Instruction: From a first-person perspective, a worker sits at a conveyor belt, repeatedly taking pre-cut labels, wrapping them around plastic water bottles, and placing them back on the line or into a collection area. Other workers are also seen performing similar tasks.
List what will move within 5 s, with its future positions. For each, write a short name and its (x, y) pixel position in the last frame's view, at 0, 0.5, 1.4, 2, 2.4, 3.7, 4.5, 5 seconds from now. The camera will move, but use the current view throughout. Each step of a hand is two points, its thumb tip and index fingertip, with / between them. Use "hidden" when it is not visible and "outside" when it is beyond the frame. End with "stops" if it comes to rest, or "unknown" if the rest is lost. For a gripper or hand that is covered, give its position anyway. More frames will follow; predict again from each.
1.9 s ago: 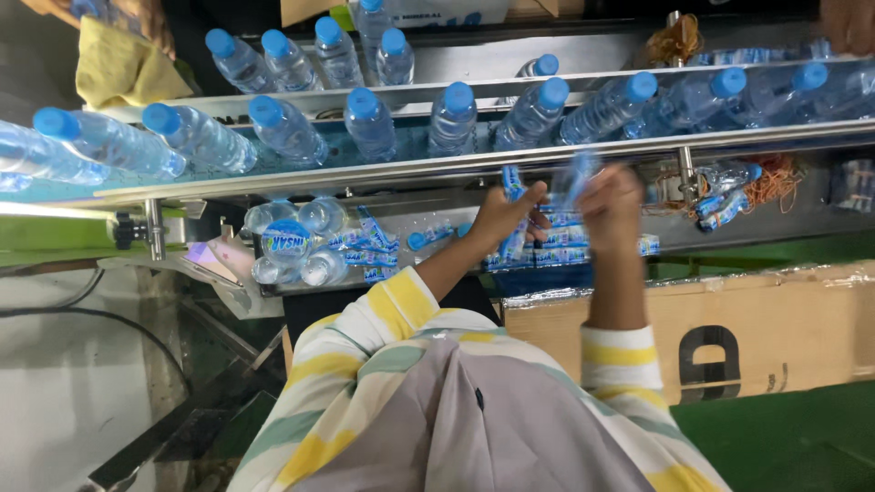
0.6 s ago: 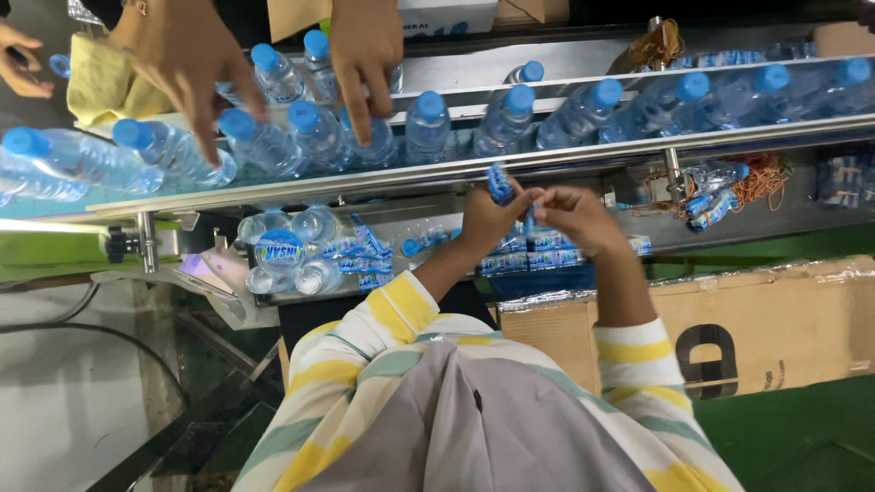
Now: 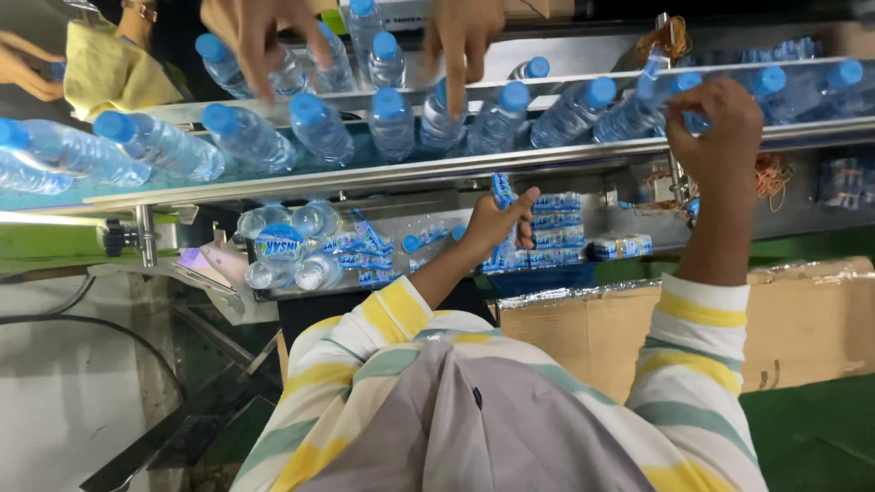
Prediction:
bundle of blue labels: (505, 216) (526, 187) (498, 220) (489, 219) (492, 215) (475, 212) (455, 192) (480, 206)
blue sleeve label: hidden hidden hidden (561, 177) (608, 102) hidden hidden hidden
blue sleeve label: hidden hidden hidden hidden hidden hidden (501, 181) (600, 95)
left hand: (538, 192)/(529, 224) (551, 207)/(547, 201) (521, 218)/(527, 208) (515, 187)/(519, 210) (509, 215)/(514, 202) (486, 214)/(489, 205) (488, 186)/(481, 182) (503, 193)/(504, 188)
right hand: (678, 105)/(672, 105) (570, 198)/(574, 189) (633, 108)/(702, 52) (575, 165)/(577, 167) (586, 108)/(629, 66) (569, 148)/(644, 124) (524, 168)/(522, 168) (597, 88)/(600, 88)

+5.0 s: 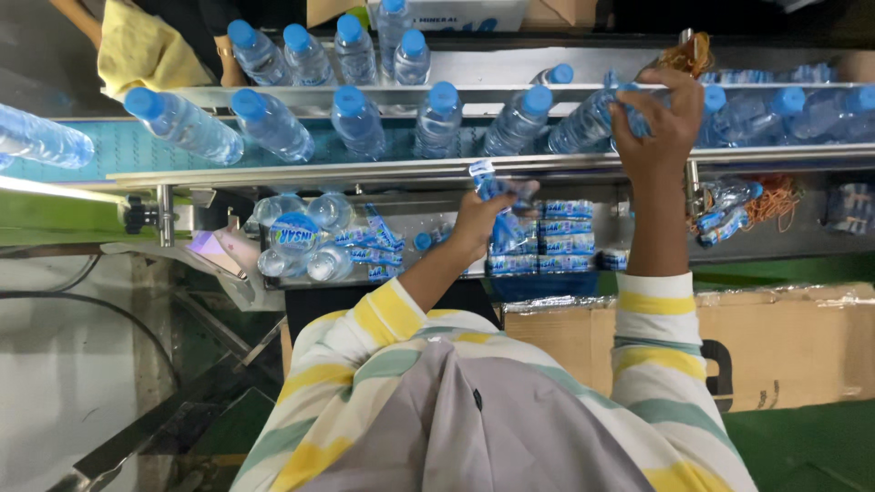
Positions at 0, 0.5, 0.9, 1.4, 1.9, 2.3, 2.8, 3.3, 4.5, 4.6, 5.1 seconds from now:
bundle of blue labels: (495, 205) (505, 196) (522, 210) (511, 196) (503, 189) (509, 221) (515, 193) (514, 227) (495, 242) (500, 240) (476, 220)
blue sleeve label: hidden (541, 187) (662, 103) hidden hidden hidden hidden hidden hidden hidden hidden
blue sleeve label: hidden hidden hidden (538, 192) (534, 187) (638, 105) hidden hidden hidden hidden hidden
left hand: (519, 193)/(521, 189) (542, 182)/(513, 195) (540, 194)/(551, 203) (548, 192)/(541, 198) (536, 176)/(527, 197) (525, 207)/(541, 202) (551, 189)/(513, 202) (527, 218)/(543, 219) (506, 240)/(520, 234) (509, 241)/(523, 231) (508, 221)/(497, 220)
right hand: (622, 94)/(625, 94) (564, 184)/(579, 175) (654, 99)/(660, 100) (654, 127)/(731, 108) (552, 185)/(560, 176) (627, 97)/(642, 88) (634, 126)/(733, 107) (675, 106)/(684, 109) unknown

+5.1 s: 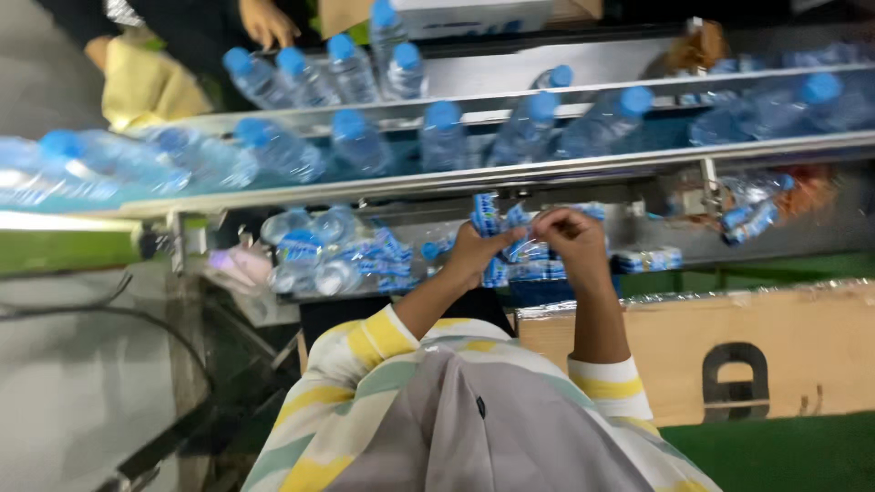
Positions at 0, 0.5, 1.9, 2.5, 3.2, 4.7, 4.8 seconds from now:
bundle of blue labels: (488, 230) (493, 245) (497, 242) (510, 223) (537, 227) (535, 225) (541, 215)
blue sleeve label: hidden hidden (639, 88) (681, 76) hidden hidden hidden
left hand: (520, 229)/(511, 228) (505, 217)/(508, 231) (519, 231)/(527, 233) (536, 218)/(547, 214) (565, 217)/(572, 222) (568, 216)/(531, 229) (579, 207)/(549, 221)
right hand: (529, 229)/(535, 222) (513, 195)/(520, 193) (628, 109)/(638, 113) (704, 85)/(708, 91) (767, 67)/(770, 81) outside (822, 140)/outside

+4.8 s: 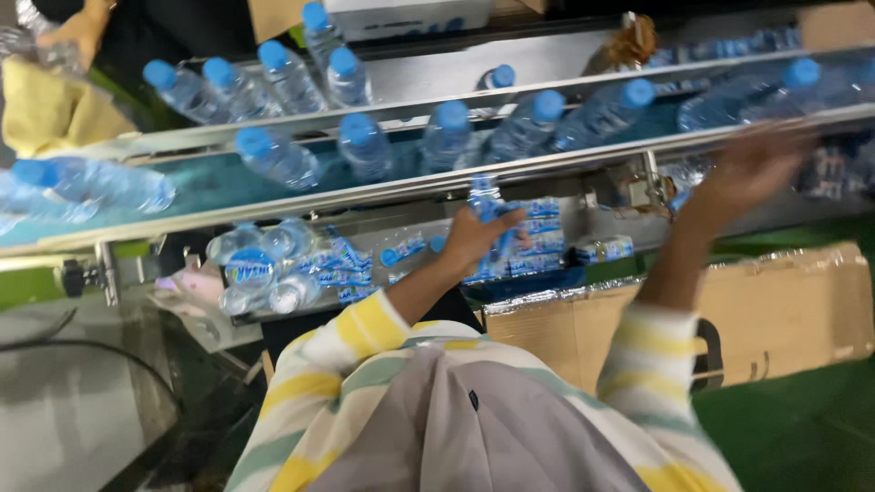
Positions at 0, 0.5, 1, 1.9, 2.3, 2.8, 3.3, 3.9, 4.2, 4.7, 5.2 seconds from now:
bundle of blue labels: (489, 221) (492, 229) (496, 235) (546, 215) (554, 204) (514, 248) (503, 209) (438, 245) (444, 254) stops
capless clear water bottle: hidden hidden hidden (335, 168) (335, 168) (335, 168) (335, 168) (335, 168) (335, 168) (467, 141) (590, 9)
blue sleeve label: hidden (616, 81) (688, 77) hidden hidden hidden hidden hidden hidden hidden hidden
blue sleeve label: hidden hidden hidden hidden (579, 205) (721, 87) hidden hidden hidden hidden hidden
blue sleeve label: hidden hidden hidden hidden hidden hidden (544, 218) (492, 97) hidden hidden hidden
left hand: (525, 213)/(497, 227) (514, 202)/(521, 226) (505, 230)/(527, 235) (573, 200)/(567, 208) (581, 196)/(560, 216) (528, 243)/(544, 234) (534, 204)/(509, 224) (455, 219)/(468, 237) (460, 232)/(475, 247) (463, 254)/(487, 243) (468, 241)/(481, 242)
right hand: (743, 141)/(789, 141) (624, 102)/(630, 99) (683, 88)/(685, 88) (739, 89)/(834, 63) (637, 175)/(682, 174) (703, 76)/(726, 73) (622, 187)/(614, 180) (496, 100)/(499, 105) (498, 133)/(556, 71) (507, 114)/(529, 89) outside

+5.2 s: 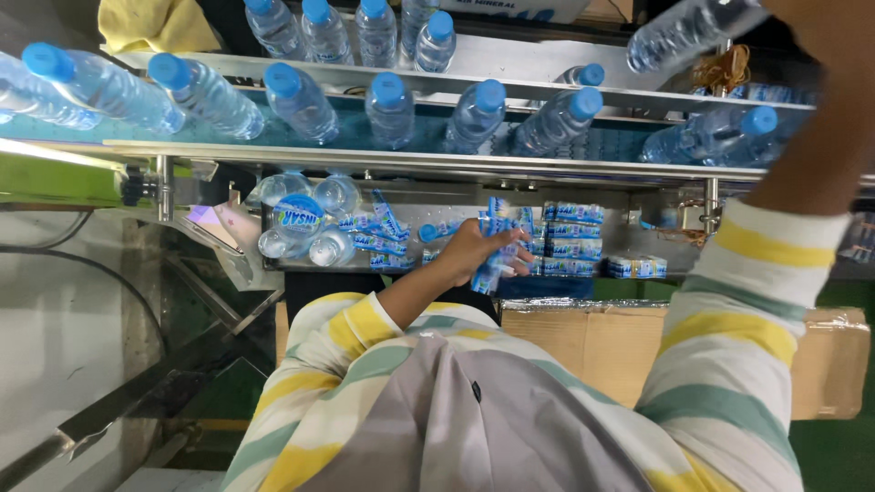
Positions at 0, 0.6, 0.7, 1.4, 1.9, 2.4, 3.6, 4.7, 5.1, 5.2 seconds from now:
bundle of blue labels: (492, 246) (497, 204) (532, 197) (539, 239) (495, 217) (514, 217) (518, 239) (540, 243) (570, 223) (563, 225)
capless clear water bottle: (694, 30) (636, 59) (632, 65) stops
blue sleeve label: hidden hidden hidden hidden hidden hidden hidden hidden (600, 230) (618, 216)
left hand: (518, 234)/(528, 239) (536, 195)/(524, 210) (575, 192)/(557, 209) (555, 230)/(568, 238) (523, 224)/(518, 230) (549, 228)/(543, 230) (532, 242)/(545, 250) (573, 245)/(571, 250) (605, 222)/(587, 243) (594, 211)/(586, 237)
right hand: (751, 13)/outside (668, 49)/(708, 30) (626, 162)/(645, 144) (671, 130)/(680, 128) (654, 132)/(777, 96) (697, 121)/(852, 123) (812, 134)/(808, 130) (803, 142)/outside (607, 233)/(618, 230) (642, 213)/(646, 214)

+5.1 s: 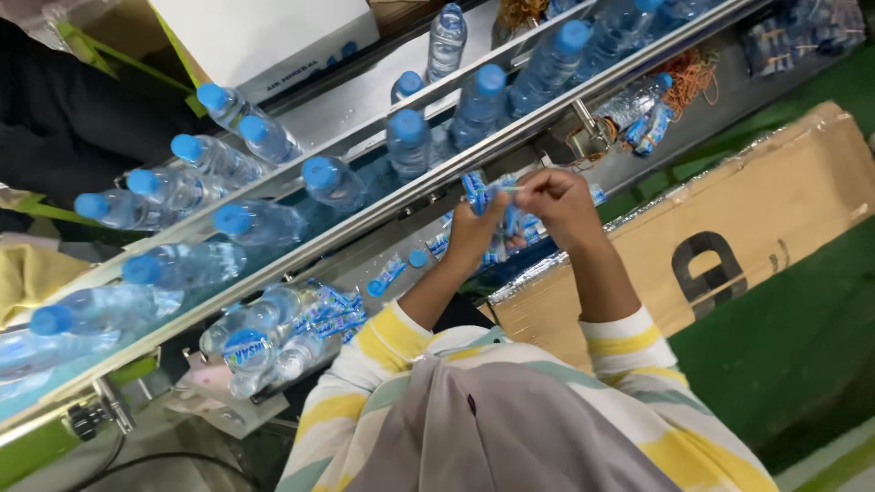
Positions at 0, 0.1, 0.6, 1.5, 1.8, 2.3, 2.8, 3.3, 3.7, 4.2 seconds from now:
bundle of blue labels: (480, 208) (474, 213) (443, 235) (484, 196) (493, 205) (451, 207) (454, 222) (446, 220) (429, 218) (455, 217)
blue sleeve label: (509, 198) (513, 179) (533, 47) hidden hidden hidden hidden hidden hidden hidden
blue sleeve label: hidden hidden hidden hidden hidden hidden hidden hidden (452, 211) (525, 140)
left hand: (507, 189)/(506, 215) (489, 187)/(502, 211) (453, 215)/(470, 228) (513, 184)/(507, 190) (508, 171)/(524, 192) (479, 193)/(474, 215) (473, 199)/(487, 216) (466, 226)/(470, 197) (453, 203)/(447, 230) (472, 188)/(480, 208)
right hand: (515, 198)/(525, 189) (531, 165)/(536, 162) (515, 33)/(525, 21) (552, 152)/(578, 122) (568, 77)/(579, 82) (539, 78)/(644, 5) (512, 84)/(522, 86) (521, 71)/(563, 6) (550, 43)/outside (524, 134)/(541, 128)

